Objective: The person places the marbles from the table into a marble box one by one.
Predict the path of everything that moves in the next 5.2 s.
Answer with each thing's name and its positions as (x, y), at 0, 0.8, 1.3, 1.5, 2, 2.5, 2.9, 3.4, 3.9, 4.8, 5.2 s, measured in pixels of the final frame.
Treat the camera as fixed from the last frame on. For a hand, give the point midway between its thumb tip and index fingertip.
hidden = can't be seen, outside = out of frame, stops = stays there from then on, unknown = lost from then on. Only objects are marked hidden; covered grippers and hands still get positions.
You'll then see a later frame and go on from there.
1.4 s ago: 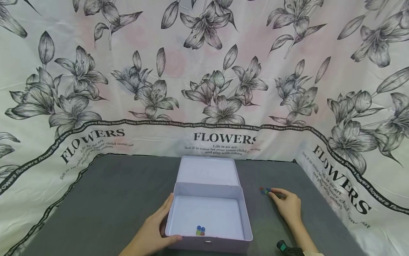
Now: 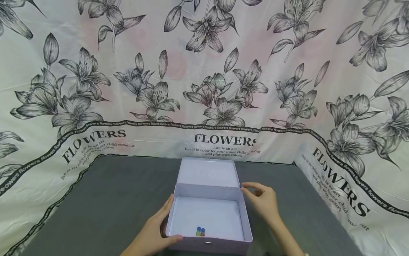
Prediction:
blue glass marble: (241, 186) (218, 183) (210, 184) (208, 188) (207, 201) (208, 209) (208, 210) (197, 230) stops
right hand: (244, 186) (221, 183) (214, 183) (212, 188) (211, 200) (212, 208) (211, 208) (213, 195) (217, 185) (260, 187) (264, 189)

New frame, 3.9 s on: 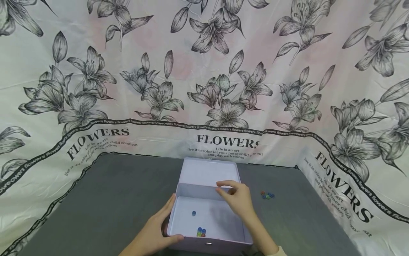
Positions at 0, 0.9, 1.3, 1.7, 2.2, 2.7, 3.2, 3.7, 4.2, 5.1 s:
blue glass marble: (264, 197) (264, 197) (264, 197) (264, 197) (264, 197) (264, 197) (264, 197) (263, 196) (262, 195) (253, 184)
right hand: (220, 186) (262, 189) (266, 191) (270, 196) (272, 197) (271, 198) (268, 197) (265, 195) (265, 194) (255, 185)

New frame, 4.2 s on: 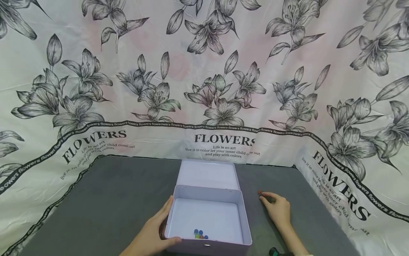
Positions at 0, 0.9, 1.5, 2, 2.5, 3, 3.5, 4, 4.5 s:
blue glass marble: (260, 195) (250, 185) (233, 181) (219, 180) (212, 181) (206, 189) (202, 202) (199, 210) (182, 220)
right hand: (263, 194) (253, 185) (237, 181) (224, 179) (218, 179) (213, 189) (210, 204) (210, 210) (209, 201)

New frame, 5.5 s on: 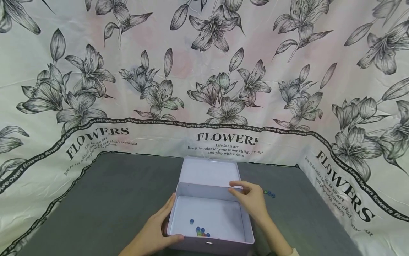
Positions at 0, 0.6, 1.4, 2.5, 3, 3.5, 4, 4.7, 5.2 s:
blue glass marble: (273, 196) hidden hidden (273, 195) (273, 194) (272, 186) (266, 178) (242, 179) (224, 179)
right hand: (232, 186) (258, 184) (273, 191) (276, 195) (275, 193) (274, 186) (268, 178) (245, 179) (227, 178)

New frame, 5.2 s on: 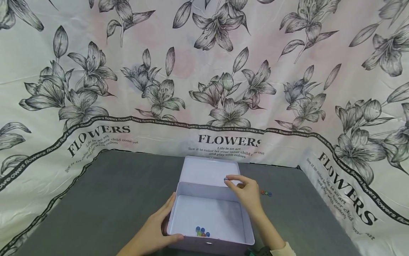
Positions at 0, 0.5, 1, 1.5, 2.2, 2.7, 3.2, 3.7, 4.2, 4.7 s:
blue glass marble: (226, 179) (215, 176) (209, 181) (206, 193) (205, 207) (200, 223) stops
right hand: (228, 179) (218, 177) (213, 182) (210, 193) (209, 207) (209, 199) (217, 187) (237, 182) (267, 179) (276, 189)

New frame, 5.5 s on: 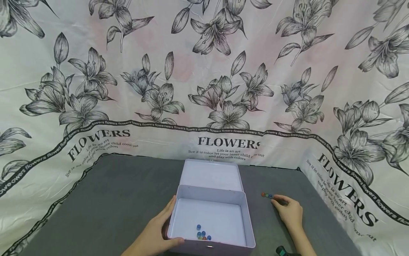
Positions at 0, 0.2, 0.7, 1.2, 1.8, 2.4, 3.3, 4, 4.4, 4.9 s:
blue glass marble: (270, 196) (270, 196) (270, 196) (269, 194) (270, 194) (273, 182) (249, 179) (218, 178) (210, 185) (207, 201)
right hand: (276, 197) (275, 197) (274, 196) (272, 194) (273, 193) (276, 182) (252, 179) (221, 179) (214, 185) (211, 201)

